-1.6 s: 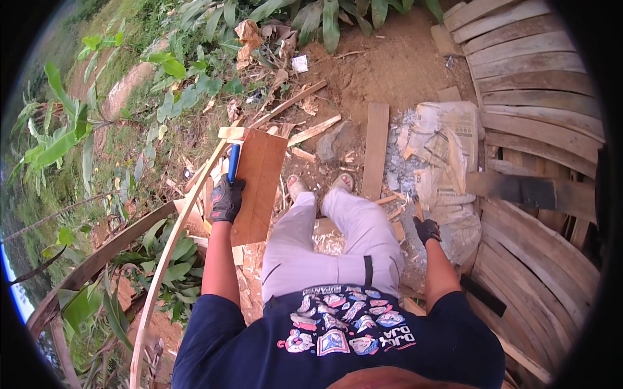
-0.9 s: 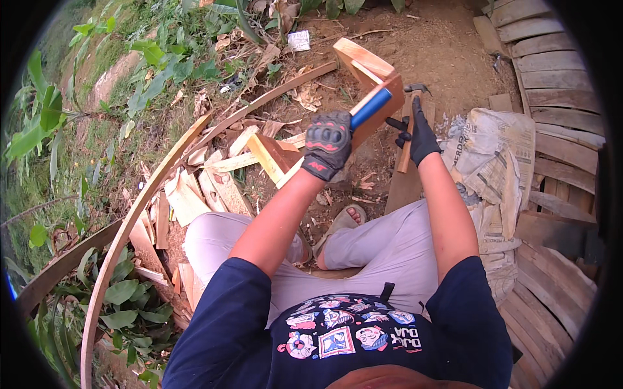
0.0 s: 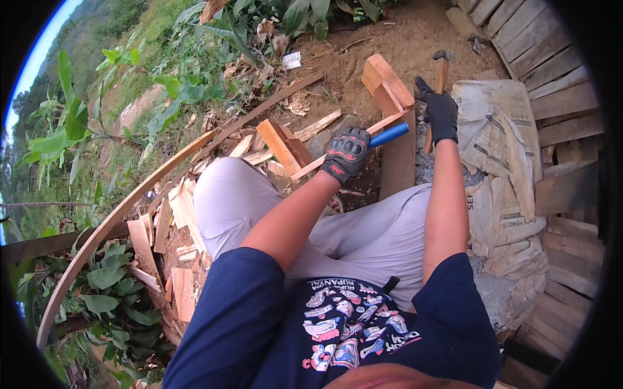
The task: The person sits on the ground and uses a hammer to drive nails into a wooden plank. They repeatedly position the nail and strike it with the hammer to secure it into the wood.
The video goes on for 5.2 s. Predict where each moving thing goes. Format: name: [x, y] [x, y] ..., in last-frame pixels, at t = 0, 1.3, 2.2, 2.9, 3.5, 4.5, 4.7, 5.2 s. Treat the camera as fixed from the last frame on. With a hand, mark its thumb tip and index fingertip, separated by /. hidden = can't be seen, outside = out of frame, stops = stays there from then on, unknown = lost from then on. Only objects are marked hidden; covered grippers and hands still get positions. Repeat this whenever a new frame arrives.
small wooden stool: [336, 131] [362, 160] [362, 145] stops
blue-handled chisel: [372, 142] [277, 126] [287, 97] [290, 94] [334, 110] [327, 95] [328, 96] [335, 93]
claw hammer with wooden handle: [436, 99] [443, 121] [431, 145] [376, 129] [383, 122] [373, 97] [374, 99] [383, 69]
left hand: [362, 146]/[363, 138] [289, 120]/[285, 124] [303, 92]/[302, 100] [290, 82]/[299, 94] [340, 106]/[339, 102] [335, 81]/[330, 79] [334, 83]/[330, 84] [340, 83]/[330, 78]
right hand: [416, 83]/[425, 97] [418, 136]/[438, 137] [427, 159]/[447, 159] [366, 116]/[367, 126] [374, 108]/[376, 118] [366, 80]/[359, 88] [366, 85]/[359, 89] [358, 57]/[359, 56]

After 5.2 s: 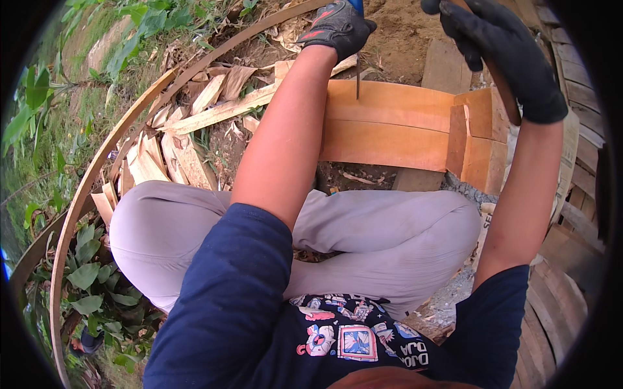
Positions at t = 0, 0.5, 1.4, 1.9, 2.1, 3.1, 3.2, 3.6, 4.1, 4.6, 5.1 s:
blue-handled chisel: [357, 34] [355, 37] [352, 49] [348, 53] [347, 52] [347, 52] [346, 51] [347, 51] [349, 45] [346, 31] [347, 33]
claw hammer with wooden handle: [485, 49] [452, 35] [466, 60] [463, 59] [460, 59] [462, 59] [460, 59] [459, 49] [439, 18] outside outside
left hand: [370, 21]/[352, 9] [370, 17]/[360, 2] [367, 19]/[347, 17] [368, 21]/[347, 18] [363, 21]/[345, 16] [361, 18]/[341, 13] [361, 17]/[342, 11] [357, 13]/[343, 3] [347, 8]/outside [355, 15]/[342, 11] [357, 15]/[343, 10]
right hand: [449, 8]/[438, 1] [413, 9]/[424, 24] [424, 15]/[434, 31] [432, 7]/[416, 15] [431, 4]/[414, 12] outside/[414, 9] outside/[413, 11] [436, 1]/[415, 10] outside outside outside

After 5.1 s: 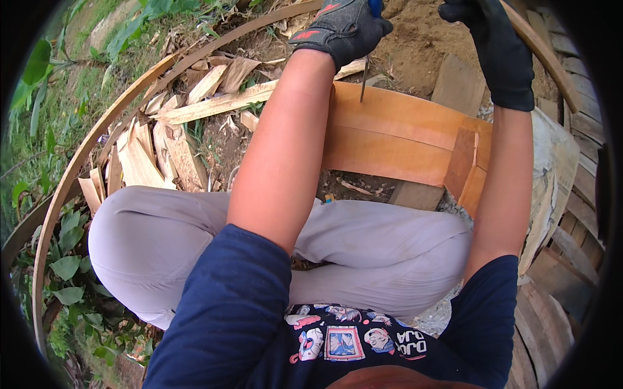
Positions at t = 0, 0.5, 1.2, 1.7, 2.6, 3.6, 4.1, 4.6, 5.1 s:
blue-handled chisel: [371, 37] [368, 39] [372, 38] [374, 38] [372, 39] [383, 66] [405, 75] [426, 111] [433, 123]
claw hammer with wooden handle: [511, 19] [506, 17] [498, 8] [490, 6] [525, 36] [555, 123] [518, 192] [514, 176] [513, 174]
left hand: [386, 20]/[371, 12] [385, 20]/[368, 12] [390, 20]/[377, 5] [387, 19]/[376, 5] [392, 9]/[370, 8] [382, 33]/[378, 37] [440, 93]/[433, 74] [443, 124]/[436, 99] [448, 139]/[442, 110]
right hand: outside outside outside outside [501, 6]/outside [551, 94]/[540, 75] [525, 174]/[522, 156] [513, 156]/[510, 141] [512, 153]/[507, 140]

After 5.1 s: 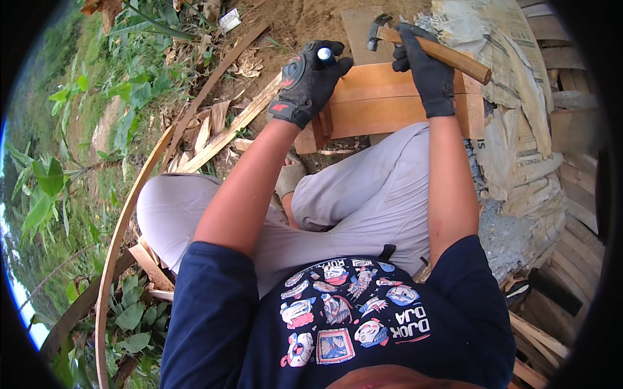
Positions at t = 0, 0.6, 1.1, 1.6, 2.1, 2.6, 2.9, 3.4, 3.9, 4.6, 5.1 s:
blue-handled chisel: [332, 63] [331, 57] [327, 53] [335, 64] [334, 63] [334, 64] [329, 67] [309, 68] [308, 68] [314, 70] [317, 71]
claw hammer with wooden handle: [426, 48] [420, 40] [417, 39] [412, 44] [412, 43] [410, 45] [406, 45] [404, 49] stops
left hand: [348, 65]/[335, 51] [345, 59]/[329, 51] [337, 58]/[322, 43] [339, 58]/[331, 38] [343, 60]/[335, 48] [344, 64]/[337, 52] [341, 67]/[334, 55] [315, 69]/[305, 58] [312, 67]/[305, 56] [317, 71]/[311, 61] [318, 73]/[313, 60]
right hand: [404, 33]/[400, 30] [402, 35]/[399, 36] [402, 32]/[401, 39] [395, 34]/[394, 36] [393, 35]/[391, 35] [392, 35]/[390, 35] [390, 37]/[388, 37] [383, 37]/[382, 39] [380, 39]/[380, 39] [381, 43]/[380, 49] [381, 42]/[380, 50]

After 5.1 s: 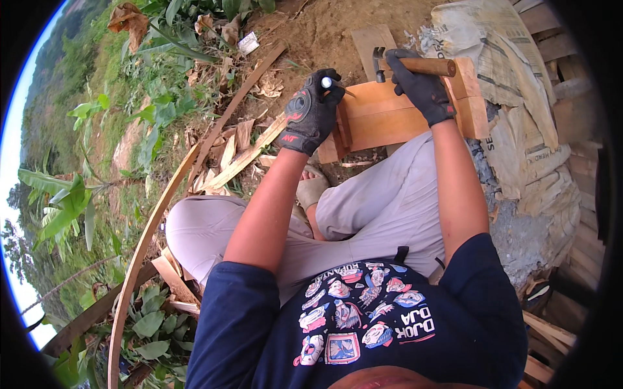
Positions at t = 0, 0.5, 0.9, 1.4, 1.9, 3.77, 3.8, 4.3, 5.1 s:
claw hammer with wooden handle: [411, 65] [408, 65] [407, 64] [407, 63] [407, 63] [387, 133] [389, 134] [386, 131] [438, 151]
left hand: [338, 90]/[332, 78] [341, 93]/[337, 80] [349, 95]/[345, 81] [350, 98]/[348, 85] [347, 95]/[346, 82] [356, 96]/[349, 89] [356, 96]/[349, 89] [357, 98]/[349, 87] [349, 100]/[346, 86]
right hand: [390, 58]/[390, 66] [389, 59]/[387, 69] [387, 59]/[388, 73] [386, 57]/[386, 74] [385, 59]/[389, 78] [374, 132]/[370, 118] [374, 132]/[369, 119] [373, 132]/[370, 120] [465, 160]/[440, 134]

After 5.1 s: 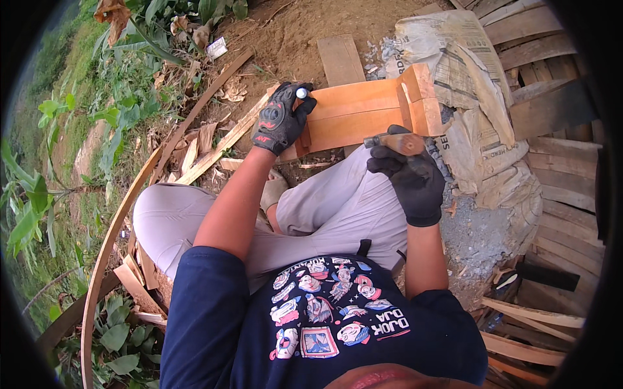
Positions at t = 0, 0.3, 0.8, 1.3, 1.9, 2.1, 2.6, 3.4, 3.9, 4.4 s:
claw hammer with wooden handle: [393, 144] [392, 168] [389, 166] [389, 167] [355, 122] [319, 139] [304, 132] [318, 124] [298, 126] [315, 121]
right hand: [419, 151]/[395, 129] [407, 153]/[390, 156] [392, 155]/[384, 151] [390, 156]/[383, 146] [360, 150]/[362, 111] [339, 176]/[329, 150] [321, 182]/[330, 183] [324, 171]/[332, 175] [314, 182]/[323, 182] [323, 164]/[327, 159]

